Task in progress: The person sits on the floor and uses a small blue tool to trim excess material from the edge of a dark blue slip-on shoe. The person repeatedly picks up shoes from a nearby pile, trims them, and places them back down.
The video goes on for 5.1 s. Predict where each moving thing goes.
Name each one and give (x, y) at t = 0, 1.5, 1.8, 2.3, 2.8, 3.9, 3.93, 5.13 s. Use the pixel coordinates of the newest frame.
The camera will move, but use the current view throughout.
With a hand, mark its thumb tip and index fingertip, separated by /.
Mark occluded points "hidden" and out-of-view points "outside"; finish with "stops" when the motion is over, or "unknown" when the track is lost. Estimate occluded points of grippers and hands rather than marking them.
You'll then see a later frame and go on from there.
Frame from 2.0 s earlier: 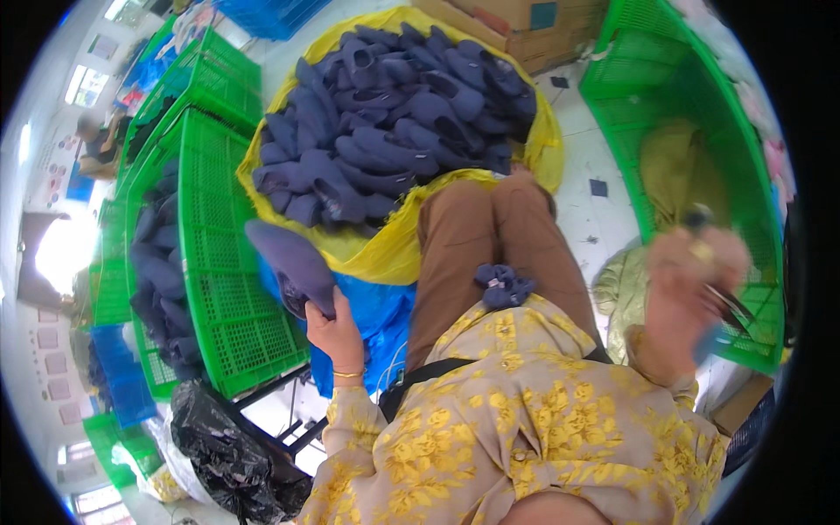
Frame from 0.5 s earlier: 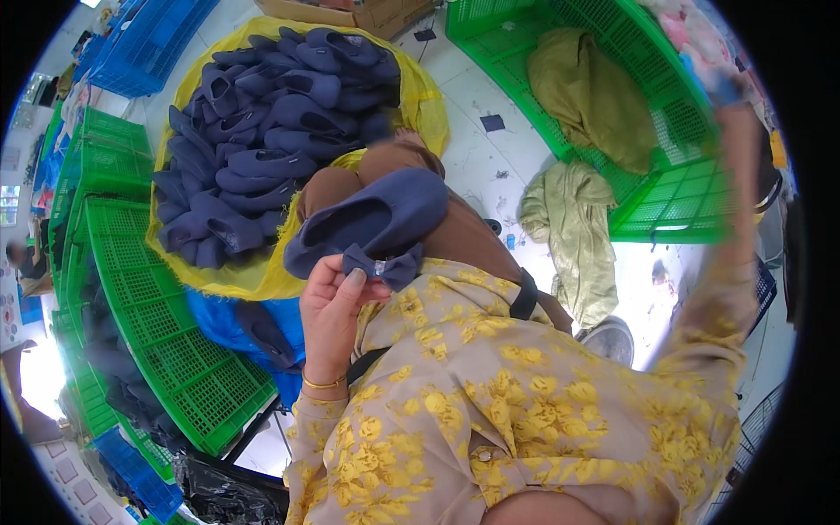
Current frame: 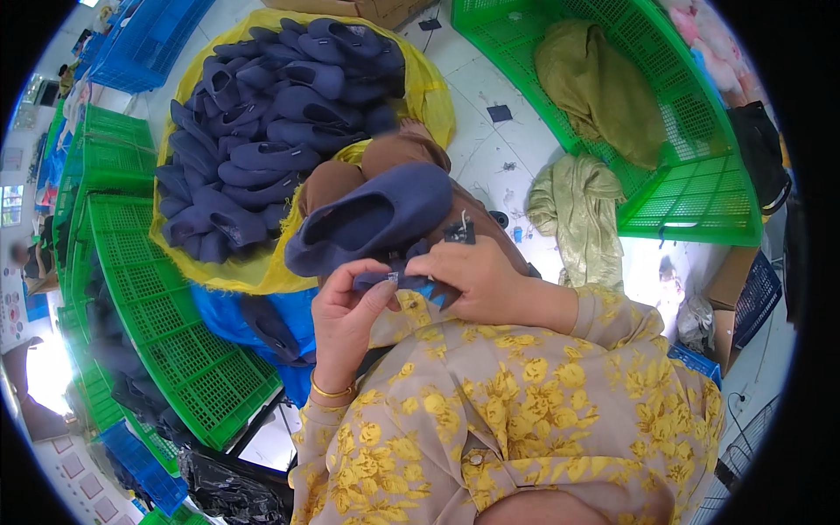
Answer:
dark blue fabric bow: (391, 280) (411, 324) (412, 324) (410, 315) (410, 318) (401, 300) (401, 299) (389, 259)
black thread snips: (444, 291) (454, 333) (456, 317) (451, 305) hidden hidden hidden (629, 87)
left hand: (388, 288)/(380, 266) (401, 330)/(406, 319) (407, 328)/(412, 317) (409, 318)/(407, 304) (409, 318)/(414, 306) (398, 302)/(397, 295) (397, 300)/(395, 294) (378, 266)/(377, 265)
right hand: (426, 295)/(412, 265) (468, 316)/(439, 318) (460, 313)/(425, 319) (468, 308)/(420, 308) (469, 305)/(423, 311) (433, 298)/(419, 281) (431, 298)/(418, 282) (607, 85)/(597, 76)

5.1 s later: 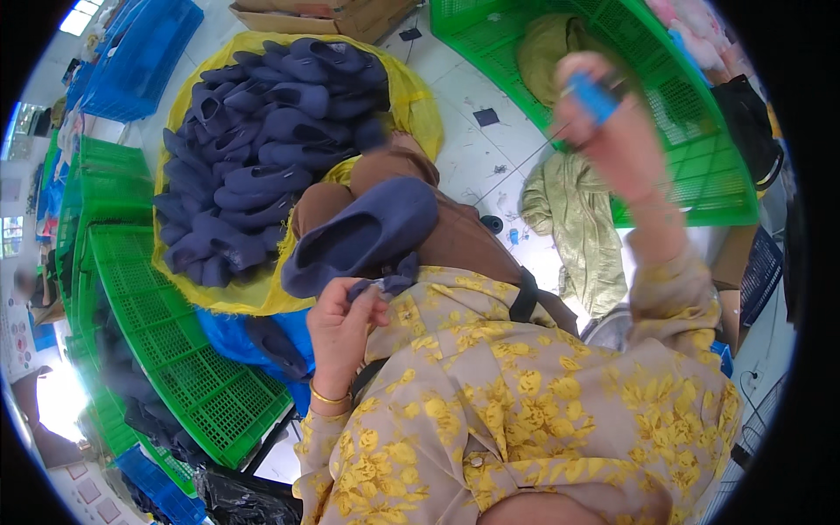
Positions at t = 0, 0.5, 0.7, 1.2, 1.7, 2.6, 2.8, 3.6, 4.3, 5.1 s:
dark blue fabric bow: (377, 286) (361, 268) (353, 268) (410, 276) (413, 291) (281, 280) (326, 270) (403, 264) (414, 274) (410, 231)
black thread snips: (606, 87) (578, 116) (566, 128) (541, 153) (459, 209) hidden hidden (445, 242) (454, 260) (447, 224)
left hand: (371, 290)/(371, 289) (349, 275)/(353, 268) (335, 284)/(338, 270) (394, 301)/(400, 280) (397, 316)/(405, 295) (276, 286)/(268, 285) (321, 284)/(310, 279) (406, 294)/(404, 278) (340, 267)/(346, 273) (380, 239)/(381, 224)

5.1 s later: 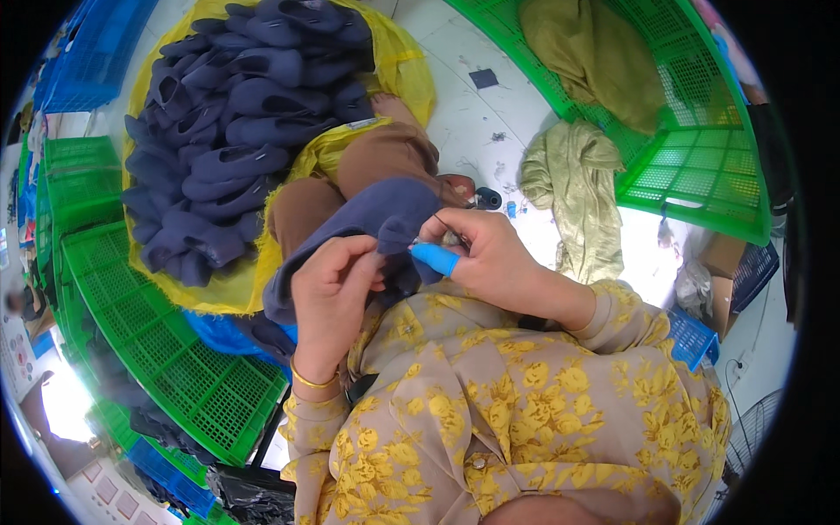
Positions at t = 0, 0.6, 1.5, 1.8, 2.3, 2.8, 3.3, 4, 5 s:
dark blue fabric bow: (409, 245) (404, 214) (398, 211) (395, 210) (395, 208) (395, 208) (396, 207) (394, 207) (383, 219)
black thread snips: (453, 238) (430, 212) (424, 211) (422, 208) (422, 207) (421, 206) (422, 206) (420, 205) (408, 209)
left hand: (374, 258)/(374, 238) (334, 233)/(330, 219) (346, 217)/(346, 221) (363, 228)/(360, 219) (357, 217)/(353, 220) (370, 221)/(368, 216) (358, 218)/(355, 221) (367, 219)/(365, 214) (357, 202)/(361, 209)
right hand: (424, 253)/(430, 246) (418, 225)/(428, 215) (413, 221)/(420, 211) (413, 220)/(420, 210) (415, 221)/(421, 210) (416, 220)/(421, 210) (419, 221)/(421, 210) (420, 221)/(419, 210) (401, 217)/(394, 195)

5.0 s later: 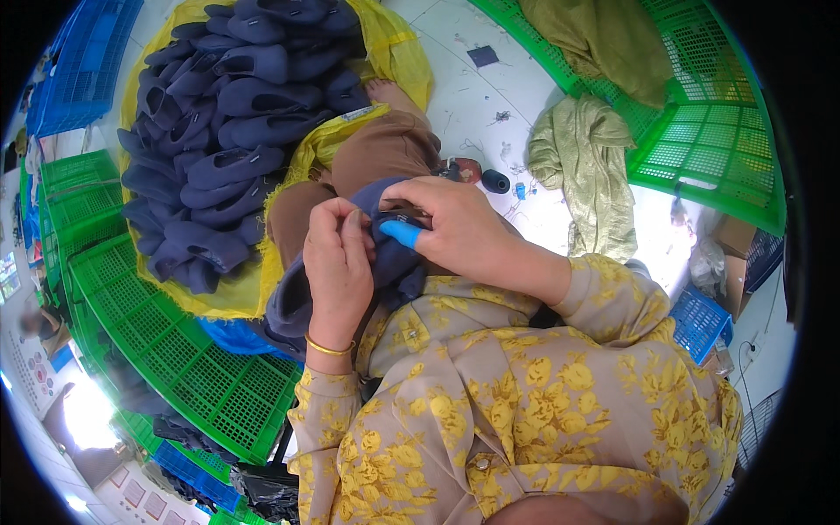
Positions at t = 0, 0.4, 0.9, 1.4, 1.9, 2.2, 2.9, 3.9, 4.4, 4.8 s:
dark blue fabric bow: (382, 228) (383, 228) (382, 228) (387, 228) (384, 227) (385, 225) (401, 232) hidden hidden hidden
black thread snips: (408, 214) (401, 211) (402, 211) (406, 213) (404, 221) (409, 218) (318, 289) (420, 235) (427, 234) (438, 223)
left hand: (353, 211)/(358, 217) (361, 223)/(364, 208) (368, 226)/(373, 216) (371, 227)/(370, 221) (350, 232)/(349, 225) (270, 263)/(273, 254) (258, 319)/(257, 308) (292, 302)/(290, 273) (341, 286)/(341, 269) (283, 293)/(280, 284)
right hand: (401, 223)/(393, 199) (394, 221)/(386, 205) (396, 221)/(388, 202) (400, 221)/(390, 201) (406, 227)/(395, 206) (415, 226)/(400, 207) (295, 312)/(278, 300) (361, 284)/(359, 278) (368, 283)/(363, 278) (380, 270)/(378, 264)

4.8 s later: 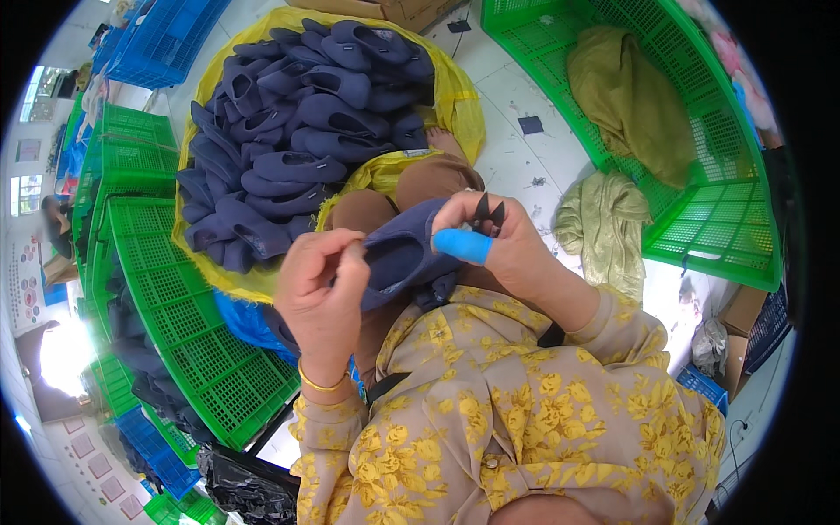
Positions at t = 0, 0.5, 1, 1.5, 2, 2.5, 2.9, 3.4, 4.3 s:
dark blue fabric bow: hidden (477, 221) (413, 238) (351, 256) (346, 298) (390, 271) (410, 238) (416, 228) (377, 269)
black thread snips: (488, 215) (529, 200) (538, 205) (651, 205) (680, 207) (696, 203) (696, 218) (713, 227) (694, 186)
left hand: (352, 252)/(355, 242) (248, 269)/(251, 261) (208, 294)/(210, 289) (196, 312)/(196, 314) (188, 324)/(190, 319) (193, 330)/(195, 327) (205, 319)/(210, 320) (418, 231)/(405, 227) (367, 263)/(383, 258)
right hand: (442, 241)/(439, 239) (485, 215)/(488, 216) (513, 207)/(502, 204) (654, 205)/(642, 191) (682, 208)/(673, 193) (696, 201)/(696, 205) (694, 211)/(690, 202) (712, 212)/(709, 205) (693, 189)/(693, 186)

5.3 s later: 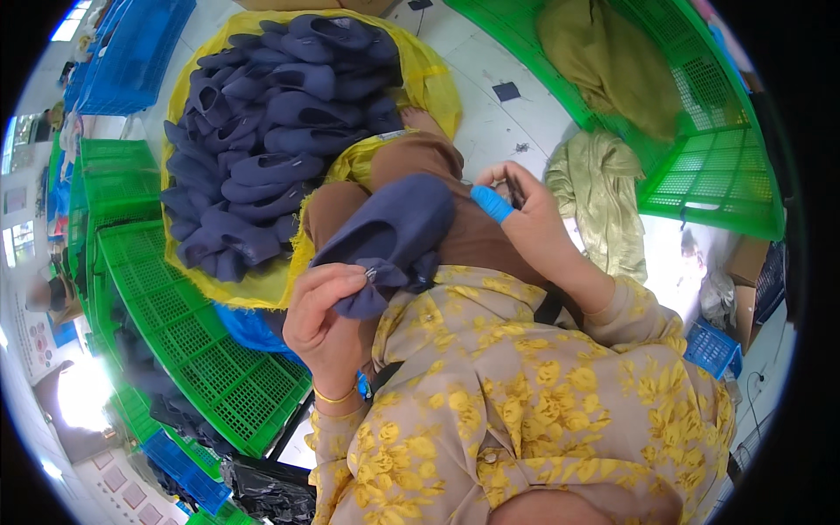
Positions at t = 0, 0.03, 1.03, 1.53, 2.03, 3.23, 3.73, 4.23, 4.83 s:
dark blue fabric bow: (370, 280) (374, 280) (391, 286) (380, 287) (289, 287) (402, 288) (405, 291) (407, 292) (421, 276)
black thread snips: (511, 192) (519, 193) (455, 224) (484, 171) (509, 145) (441, 275) (430, 293) (432, 290) (449, 299)
left hand: (369, 287)/(359, 278) (373, 289)/(363, 280) (382, 305)/(388, 292) (374, 297)/(363, 296) (281, 290)/(270, 291) (394, 299)/(386, 285) (391, 298)/(394, 279) (378, 294)/(379, 286) (410, 309)/(419, 307)
right hand: (467, 208)/(471, 203) (469, 207)/(470, 196) (413, 257)/(412, 255) (443, 204)/(437, 199) (468, 167)/(482, 172) (415, 288)/(422, 284) (433, 297)/(424, 287) (432, 296)/(425, 284) (437, 320)/(433, 306)

